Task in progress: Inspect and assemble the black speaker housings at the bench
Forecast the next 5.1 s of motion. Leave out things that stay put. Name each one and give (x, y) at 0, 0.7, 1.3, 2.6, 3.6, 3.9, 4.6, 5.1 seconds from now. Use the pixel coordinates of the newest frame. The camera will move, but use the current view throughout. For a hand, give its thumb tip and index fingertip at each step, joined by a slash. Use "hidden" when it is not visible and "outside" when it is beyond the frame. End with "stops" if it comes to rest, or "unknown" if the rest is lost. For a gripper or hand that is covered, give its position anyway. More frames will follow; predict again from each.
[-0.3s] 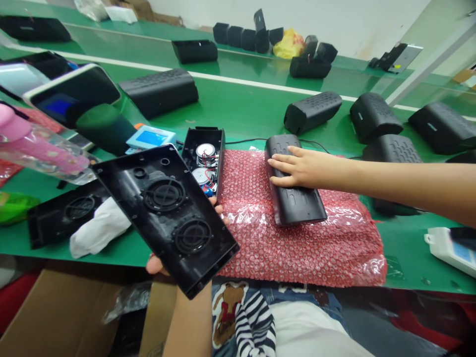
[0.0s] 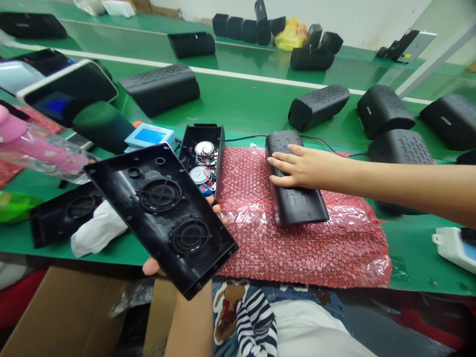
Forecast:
black patterned speaker cover: (296, 179) (296, 186) (293, 185) (290, 194) (295, 193) stops
black patterned speaker cover: (164, 216) (181, 225) (183, 226) hidden (313, 196) (222, 133) (200, 166) (198, 169)
black speaker housing with drivers: (202, 161) (202, 161) (202, 161) (202, 161) (202, 161) (196, 173) (202, 197) (201, 201)
left hand: (131, 269)/(201, 197) (146, 261)/(207, 202) (144, 262)/(208, 204) unknown
right hand: (287, 176)/(271, 177) (300, 200)/(276, 210) (296, 201)/(276, 213) (254, 153)/(259, 149) unknown

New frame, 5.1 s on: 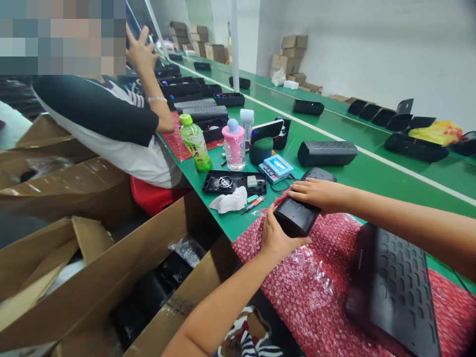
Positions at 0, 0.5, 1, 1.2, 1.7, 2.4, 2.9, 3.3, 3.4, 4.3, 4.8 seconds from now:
black patterned speaker cover: (398, 290) (398, 290) (398, 290) (398, 290) (398, 290) (398, 290) (405, 291) (381, 278) (378, 281) (349, 271) (336, 253)
black patterned speaker cover: (303, 203) (305, 204) (304, 203) (304, 203) (304, 204) (312, 203) (308, 206) (308, 242) (307, 243) (291, 255) (291, 255)
left hand: (311, 241)/(274, 204) (310, 242)/(274, 204) (308, 235)/(276, 206) (307, 234)/(275, 204) (305, 232)/(275, 202) (331, 208)/(319, 173) (329, 214)/(310, 177) (320, 242)/(292, 200) (317, 242)/(291, 201) (301, 255)/(276, 213) (301, 259)/(274, 216)
right hand: (321, 211)/(286, 195) (318, 210)/(286, 196) (309, 201)/(287, 192) (312, 206)/(286, 192) (307, 146)/(307, 129) (389, 180)/(381, 176) (403, 268)/(392, 257) (357, 252)/(385, 231) (350, 257)/(375, 227) (347, 260)/(344, 230) (340, 250)/(341, 231)

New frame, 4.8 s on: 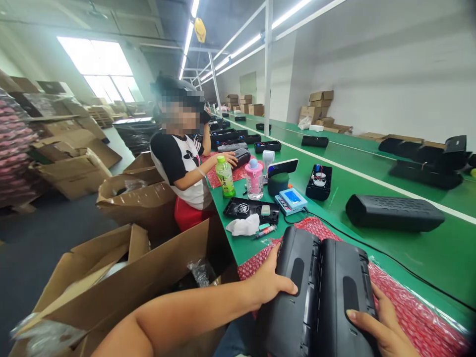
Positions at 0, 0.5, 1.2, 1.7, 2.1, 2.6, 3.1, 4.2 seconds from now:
black patterned speaker cover: (344, 300) (344, 302) hidden hidden hidden (352, 310) (353, 306) (350, 300)
black patterned speaker cover: (292, 290) (292, 291) (292, 279) (293, 276) (293, 280) (296, 285) (298, 286) (298, 280)
left hand: (297, 293)/(281, 245) (297, 293)/(283, 246) (293, 289)/(279, 246) (294, 289)/(279, 246) (294, 290)/(280, 246) (301, 281)/(283, 243) stops

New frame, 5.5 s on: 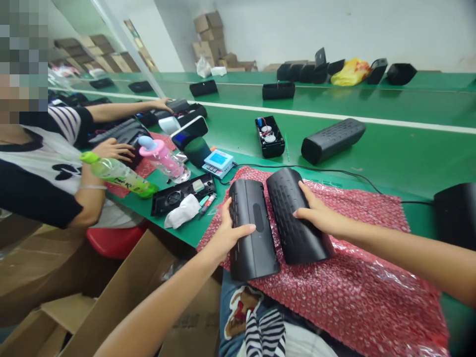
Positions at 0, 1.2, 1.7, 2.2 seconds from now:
black patterned speaker cover: (296, 218) (272, 195) stops
black patterned speaker cover: (251, 228) (246, 184) stops
black speaker housing with drivers: (269, 136) (269, 136) (278, 139) (302, 120)
left hand: (254, 223)/(230, 198) (264, 177)/(253, 160) (270, 184)/(261, 167) (269, 180)/(260, 163)
right hand: (290, 213)/(298, 183) (274, 189)/(289, 177) (281, 128)/(286, 131) (317, 114)/(322, 117)

